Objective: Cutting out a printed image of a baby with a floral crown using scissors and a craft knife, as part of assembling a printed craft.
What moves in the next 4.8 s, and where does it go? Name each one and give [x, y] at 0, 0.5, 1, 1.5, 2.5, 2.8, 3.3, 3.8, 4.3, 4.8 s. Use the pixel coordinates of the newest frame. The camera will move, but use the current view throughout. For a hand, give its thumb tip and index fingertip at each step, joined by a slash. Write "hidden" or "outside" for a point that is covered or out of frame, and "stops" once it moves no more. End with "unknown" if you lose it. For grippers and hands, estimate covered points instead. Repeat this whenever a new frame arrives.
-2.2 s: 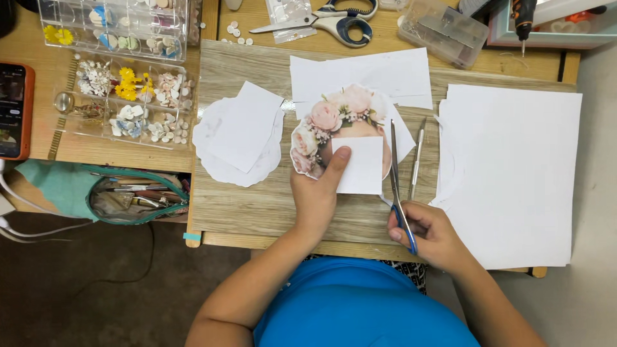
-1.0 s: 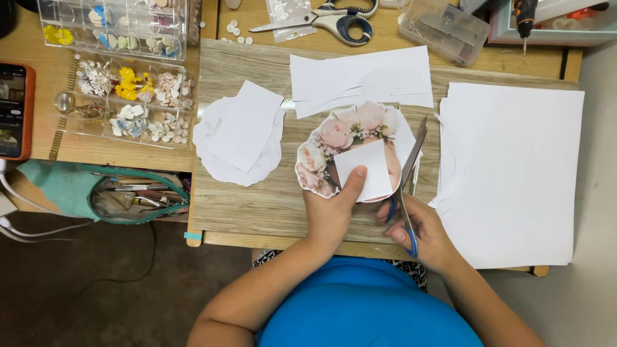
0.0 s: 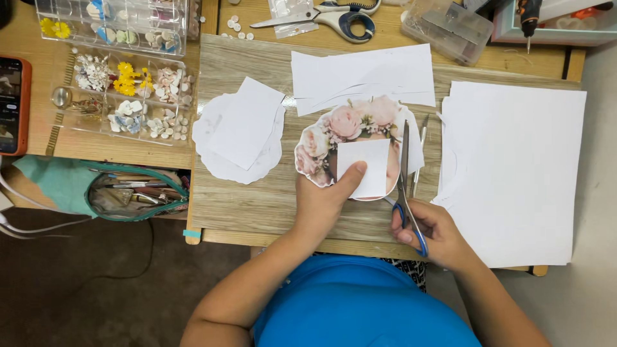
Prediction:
floral crown baby picture cutout: [351, 147] [358, 153] [360, 153] [360, 152] [366, 160] [363, 158] [370, 159] [377, 163] [369, 160] [367, 164]
blue-handled scissors: [403, 191] [408, 195] [410, 194] [412, 191] [415, 192] [413, 192] [419, 184] [426, 170] [420, 180] [417, 189]
small white paper square: [363, 168] [368, 177] [371, 177] [372, 176] [376, 183] [373, 182] [379, 181] [389, 185] [380, 183] [375, 186]
triangular white paper scrap: [414, 145] [421, 156] [422, 155] [424, 157] [427, 160] [424, 160] [430, 163] [438, 161] [430, 162] [426, 164]
left hand: [366, 164]/[336, 128] [373, 170]/[350, 134] [374, 173]/[358, 140] [375, 171]/[352, 141] [383, 177]/[362, 139] [375, 177]/[358, 139] [387, 178]/[366, 143] [390, 174]/[375, 160] [383, 175]/[359, 141] [380, 182]/[361, 143]
right hand: [395, 232]/[394, 227] [402, 240]/[396, 230] [403, 237]/[395, 224] [401, 230]/[396, 222] [402, 230]/[397, 220] [405, 230]/[401, 221] [401, 228]/[397, 219] [402, 220]/[399, 215] [402, 224]/[399, 218] [411, 231]/[400, 218]

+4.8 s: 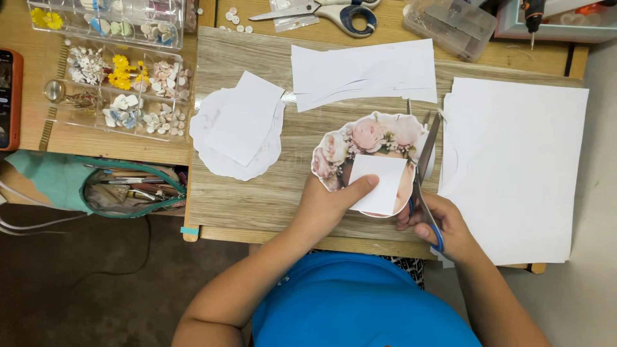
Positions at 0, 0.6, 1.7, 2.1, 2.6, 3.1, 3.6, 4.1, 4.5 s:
floral crown baby picture cutout: [368, 162] [384, 168] [382, 166] [377, 165] [373, 163] [366, 157] [360, 150] stops
blue-handled scissors: [418, 187] [430, 169] [427, 162] [426, 166] [423, 175] [417, 178] stops
small white paper square: [377, 184] [393, 191] [391, 188] [388, 186] [382, 184] [370, 179] [364, 172] stops
triangular white paper scrap: [429, 162] [444, 165] [442, 158] [438, 153] hidden hidden hidden hidden hidden
left hand: [382, 180]/[362, 140] [396, 184]/[382, 167] [395, 178]/[379, 176] [391, 180]/[372, 157] [387, 180]/[362, 150] [379, 172]/[359, 148] [370, 164]/[358, 146] stops
right hand: [411, 229]/[401, 216] [404, 220]/[403, 201] [394, 214]/[396, 192] [399, 217]/[399, 212] [402, 215]/[401, 215] [399, 220]/[400, 219] stops

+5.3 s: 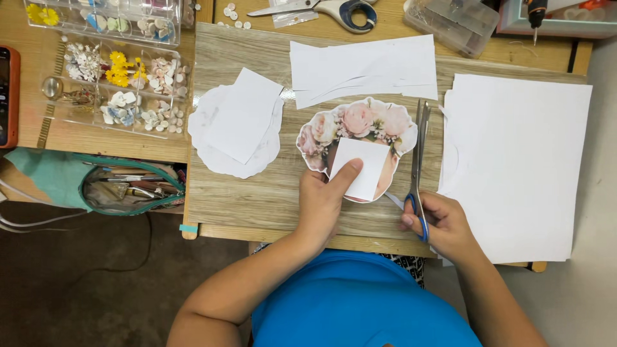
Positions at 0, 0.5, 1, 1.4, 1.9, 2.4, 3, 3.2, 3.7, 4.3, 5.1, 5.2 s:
floral crown baby picture cutout: [357, 147] [373, 158] [384, 166] [372, 164] [280, 159] [263, 138] [270, 136] [269, 137] [255, 130] stops
blue-handled scissors: [415, 173] [484, 160] [484, 163] [480, 154] [478, 164] stops
small white paper square: [359, 169] [371, 181] [390, 189] [377, 194] hidden hidden hidden hidden hidden hidden [258, 136] [258, 136]
white rectangular paper piece: [245, 115] [245, 115] [245, 115] [245, 115] [245, 115] [245, 115] [245, 115] [245, 115] [241, 182] [247, 183] [256, 177] [264, 177]
left hand: [364, 160]/[353, 144] [370, 174]/[368, 166] [383, 183]/[377, 181] [372, 185]/[366, 182] [232, 165]/[233, 163] [193, 147]/[206, 142] [202, 136]/[216, 134] [200, 137]/[213, 133] [201, 143]/[213, 134] [208, 149]/[217, 137] [221, 143]/[227, 125] [219, 143]/[228, 126]
right hand: [398, 217]/[403, 221] [492, 200]/[498, 203] [489, 195]/[501, 198] [457, 181]/[459, 174] [289, 156]/[298, 144] [254, 148]/[259, 137] [265, 148]/[268, 128] [263, 145]/[272, 135] [265, 195]/[266, 183] [264, 130]/[266, 144] [267, 241]/[255, 192] [278, 250]/[246, 197]

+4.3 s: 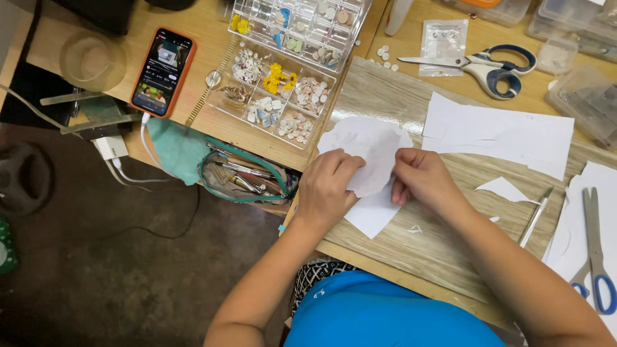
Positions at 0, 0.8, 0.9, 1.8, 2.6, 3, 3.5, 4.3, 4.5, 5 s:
floral crown baby picture cutout: [369, 157] [372, 156] [372, 156] [357, 157] stops
small white paper square: hidden [447, 185] [447, 185] [447, 185] [444, 187] [460, 200] [458, 217] [439, 215] stops
white rectangular paper piece: [376, 210] [383, 206] [383, 206] [381, 144] [376, 149] [372, 157] stops
curved white paper strip: [495, 220] [495, 220] [495, 220] [495, 220] [495, 220] [495, 220] [495, 220] [487, 241] [490, 199] [493, 119]
curved white paper strip: [521, 284] [521, 284] [521, 284] [521, 284] [521, 284] [521, 284] [521, 284] [521, 284] [521, 284] [537, 271]
left hand: [346, 170]/[361, 162] [354, 166]/[365, 152] [350, 165]/[364, 152] [359, 182]/[363, 146] [406, 185]/[414, 168] [455, 223]/[461, 196] [460, 242]/[474, 209] [482, 217]/[483, 213] [470, 173]/[477, 168] [458, 119]/[468, 108]
right hand: [389, 162]/[387, 175] [374, 267]/[376, 219] [371, 276]/[363, 220] [388, 185]/[375, 173] [435, 227]/[441, 190] [486, 245]/[491, 225] [510, 283]/[523, 265] [543, 251]/[554, 245] [579, 229]/[594, 212] [568, 216]/[573, 217]

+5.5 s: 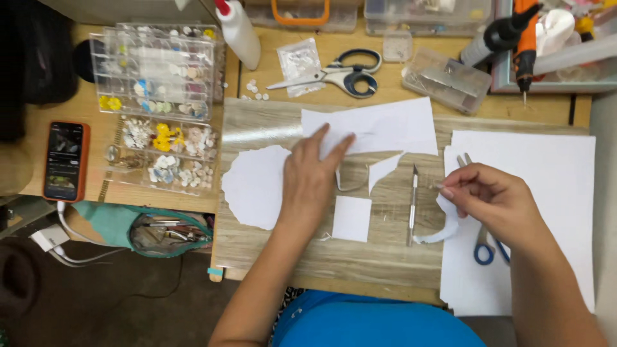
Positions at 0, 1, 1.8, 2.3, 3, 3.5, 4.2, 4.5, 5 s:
triangular white paper scrap: [382, 170] [382, 170] [382, 170] [382, 170] [396, 171] [388, 168] [371, 139] [363, 144] [363, 144]
curved white paper strip: [347, 187] [360, 142] [351, 140] [355, 136] stops
curved white paper strip: [447, 224] [383, 130] [372, 135] [390, 131] stops
left hand: [319, 160]/[342, 131] [321, 154]/[328, 145] [326, 149]/[319, 151] [341, 202]/[343, 194] [378, 211]/[386, 196] [380, 198]/[395, 188] [347, 159]/[346, 145] [388, 193]/[394, 181] [428, 248]/[434, 229]
right hand: [446, 191]/[444, 185] [391, 136]/[405, 125] [386, 141]/[388, 136] [413, 186]/[424, 185] [421, 178]/[424, 158] [413, 167]/[414, 166] [395, 134]/[401, 127] [436, 179]/[441, 171] [497, 250]/[502, 246]

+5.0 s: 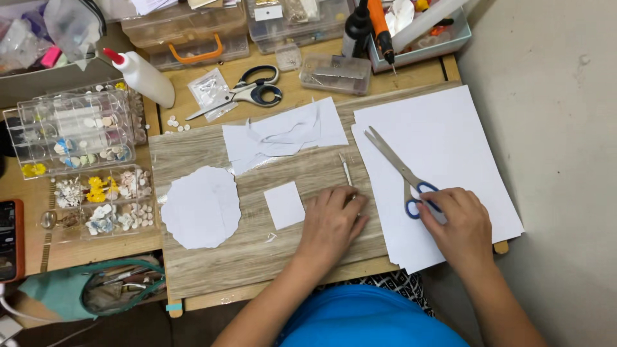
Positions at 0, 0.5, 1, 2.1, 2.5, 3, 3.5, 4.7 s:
left hand: [364, 219]/[363, 200] [382, 231]/[379, 221] [388, 249]/[384, 243] [411, 256]/[409, 255] [413, 253]/[407, 251] [403, 248]/[401, 241] [405, 248]/[403, 239] [397, 229]/[397, 210]
right hand: [421, 203]/[424, 198] [406, 249]/[414, 232] [421, 256]/[422, 247] [419, 263]/[419, 253] [418, 259]/[419, 256] [423, 255]/[425, 251] [430, 255]/[437, 252] [444, 249]/[451, 257]

